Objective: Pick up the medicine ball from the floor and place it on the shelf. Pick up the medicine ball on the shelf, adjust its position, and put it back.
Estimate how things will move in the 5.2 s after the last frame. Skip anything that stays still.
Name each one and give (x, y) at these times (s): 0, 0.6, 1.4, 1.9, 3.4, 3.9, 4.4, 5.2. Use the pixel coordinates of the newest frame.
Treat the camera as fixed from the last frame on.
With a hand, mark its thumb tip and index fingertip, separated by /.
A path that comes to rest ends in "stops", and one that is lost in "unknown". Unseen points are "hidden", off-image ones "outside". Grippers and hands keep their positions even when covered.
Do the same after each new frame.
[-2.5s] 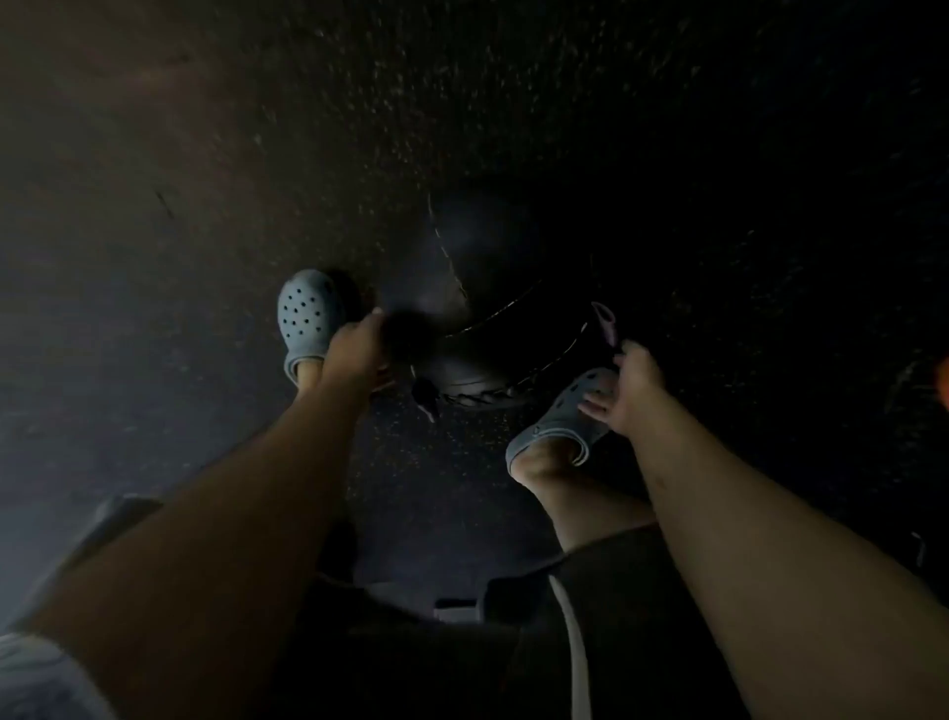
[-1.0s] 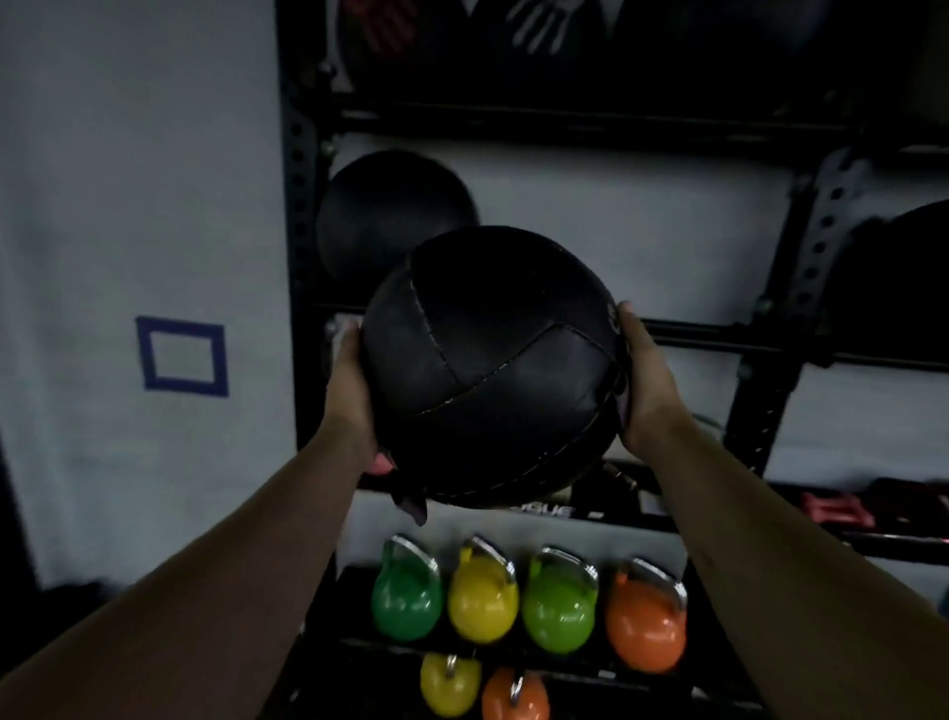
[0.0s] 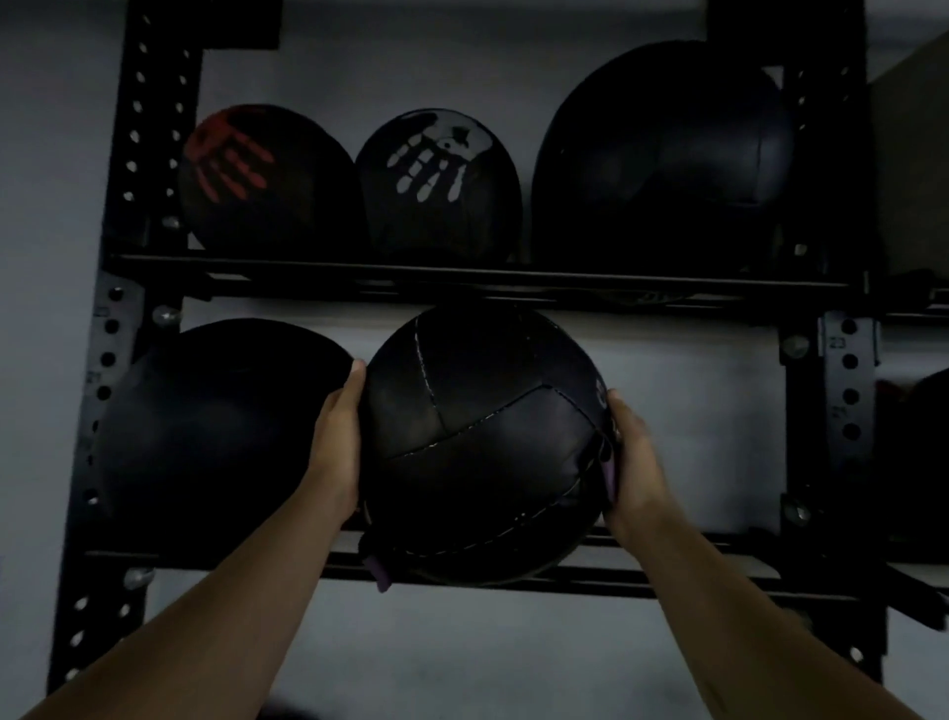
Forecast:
black 2KG medicine ball with purple tabs: (485, 442) (486, 463) (492, 451) stops
large black medicine ball: (663, 166) (663, 166) (663, 166) (683, 174) (804, 110) (916, 279) (842, 398) (731, 456)
left hand: (373, 364)/(392, 383) (430, 372)/(422, 377) (581, 214)/(578, 206) (661, 80)/(604, 86) (748, 5)/(626, 40) (815, 172)/(672, 203) (755, 344)/(661, 342) (697, 369)/(650, 351)
right hand: (594, 395)/(583, 401) (546, 394)/(541, 396) (765, 170)/(759, 193) (806, 97)/(812, 112) outside outside outside (822, 379)/(800, 362)

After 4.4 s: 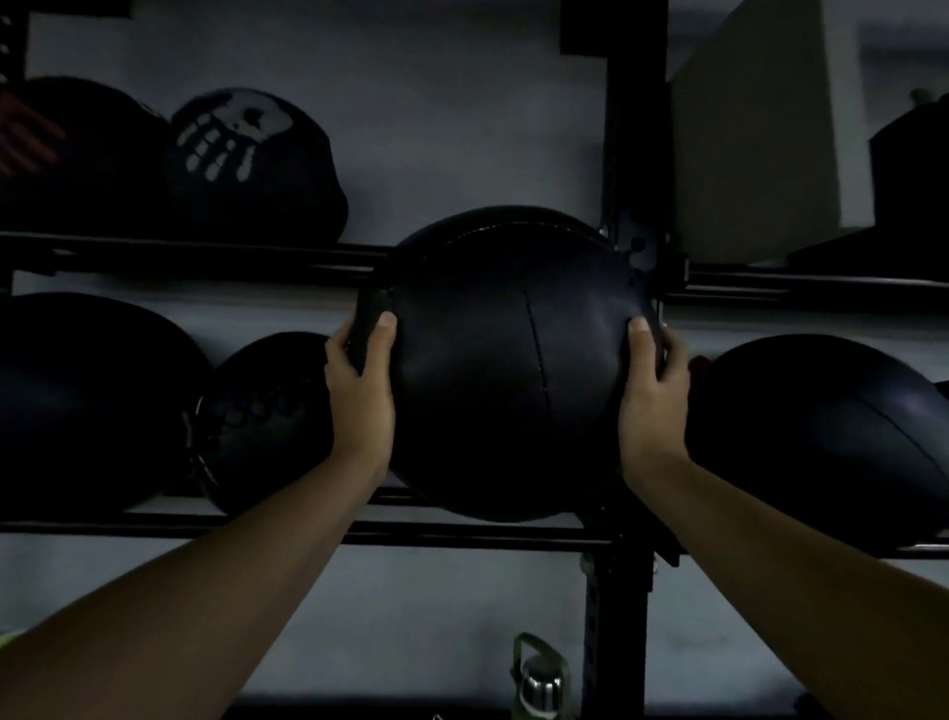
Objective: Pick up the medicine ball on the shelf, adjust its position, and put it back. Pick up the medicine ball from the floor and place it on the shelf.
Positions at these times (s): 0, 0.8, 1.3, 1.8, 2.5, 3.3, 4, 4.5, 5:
large black medicine ball: (507, 364) (504, 421) (502, 421) (482, 427) stops
left hand: (393, 315)/(372, 315) (465, 342)/(440, 327) (467, 353)/(438, 331) (444, 583)/(441, 581) unknown
right hand: (641, 326)/(642, 323) (567, 351)/(569, 337) (568, 355)/(579, 337) (586, 560)/(598, 540) unknown

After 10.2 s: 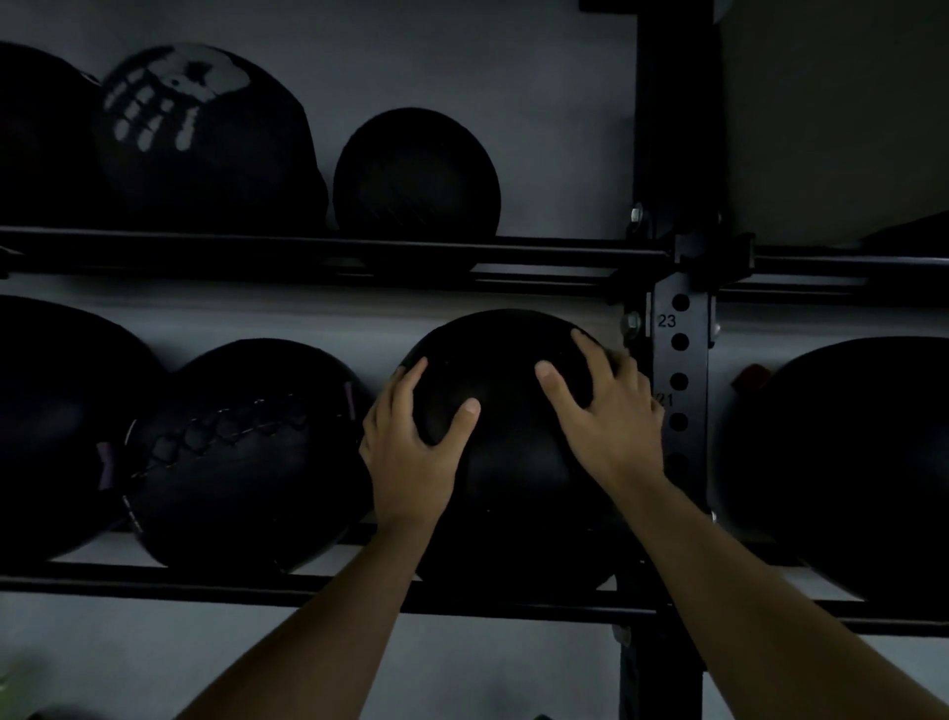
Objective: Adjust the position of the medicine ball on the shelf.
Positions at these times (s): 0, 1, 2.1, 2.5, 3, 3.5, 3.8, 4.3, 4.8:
black 2KG medicine ball with purple tabs: (246, 456) (246, 456) (253, 457) (270, 458) (259, 453) (266, 448) (250, 449) (268, 460) (269, 457)
large black medicine ball: (507, 453) (516, 454) (465, 434) stops
left hand: (466, 401)/(425, 362) (479, 379)/(427, 357) (199, 350)/(199, 351) (174, 343)/(205, 380) (175, 406)/(188, 357) (213, 338)/(220, 340) (189, 410)/(183, 357) (208, 342)/(226, 351) (232, 343)/(240, 335)
right hand: (543, 369)/(574, 333) (532, 347)/(569, 323) (185, 416)/(243, 365) (241, 333)/(259, 334) (278, 328)/(285, 336) (268, 347)/(281, 335) (262, 344)/(277, 335) (256, 339)/(266, 344) (273, 359)/(296, 341)

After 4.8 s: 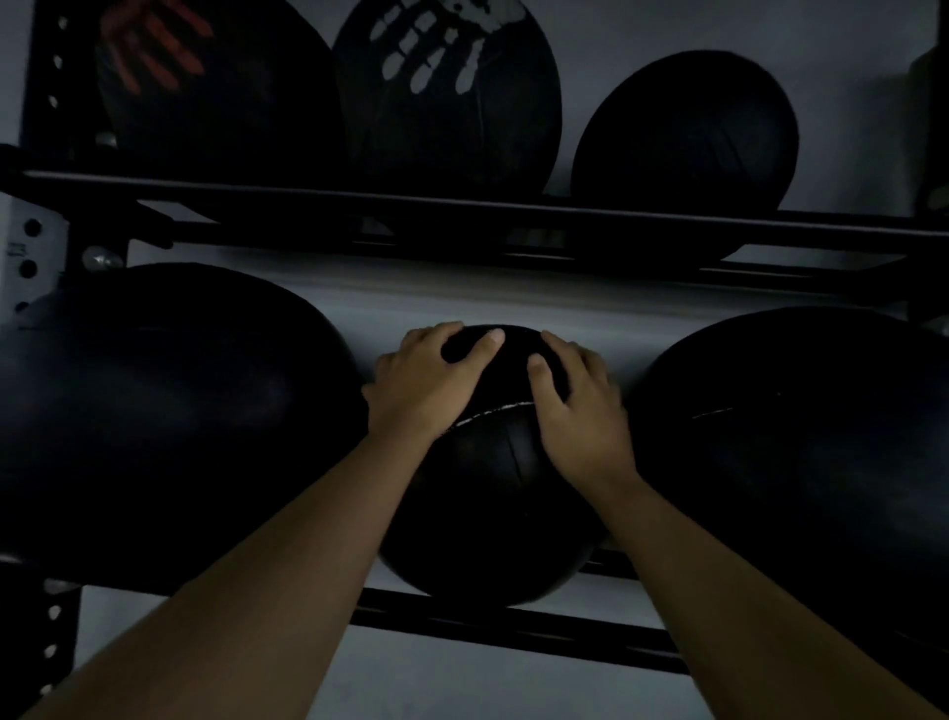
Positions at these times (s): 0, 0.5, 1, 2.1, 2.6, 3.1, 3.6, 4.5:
small black ribbed slam ball: (685, 157) (685, 157) (685, 157) (685, 157) (685, 157) (683, 159) (663, 160) (659, 160)
left hand: (497, 332)/(468, 322) (445, 356)/(435, 324) (33, 278)/(51, 277) (285, 151)/(301, 137) (705, 37)/(687, 21) (730, 56)/(702, 43) (710, 61)/(669, 50) (631, 45)/(632, 19)
right hand: (539, 354)/(540, 332) (538, 356)/(533, 339) (101, 279)/(168, 259) (465, 46)/(469, 72) (835, 40)/(821, 76) (767, 40)/(762, 87) (729, 39)/(720, 70) (689, 23)/(655, 46)

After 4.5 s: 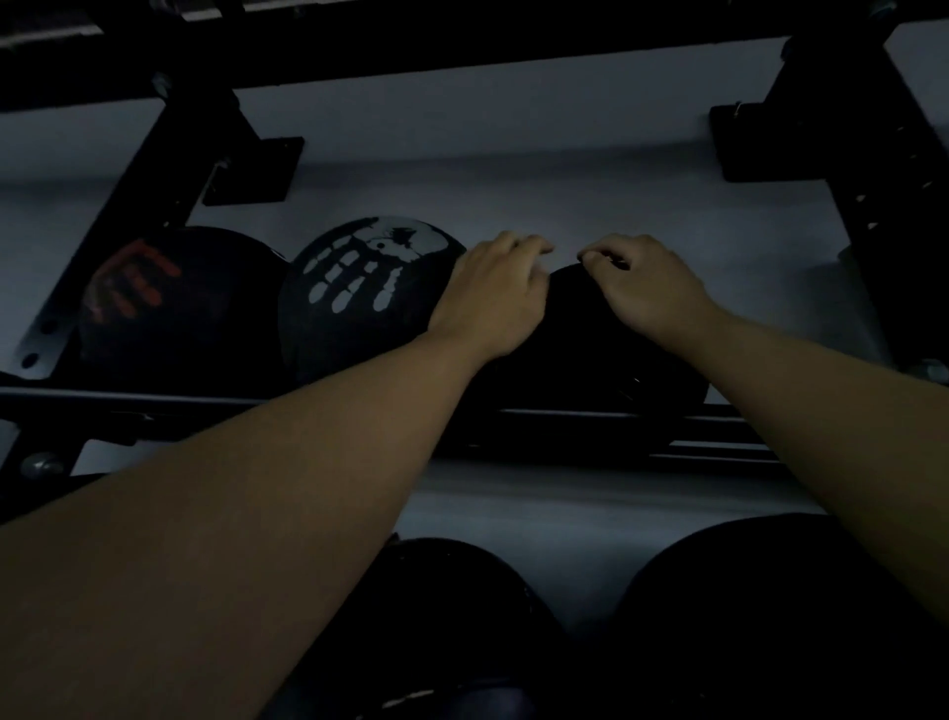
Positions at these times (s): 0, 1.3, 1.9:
small black ribbed slam ball: (596, 353) (620, 336) (620, 336)
left hand: (539, 265)/(543, 244) (212, 237)/(238, 207) (119, 285)/(137, 239)
right hand: (585, 247)/(568, 262) (275, 240)/(312, 209) (116, 290)/(153, 243)

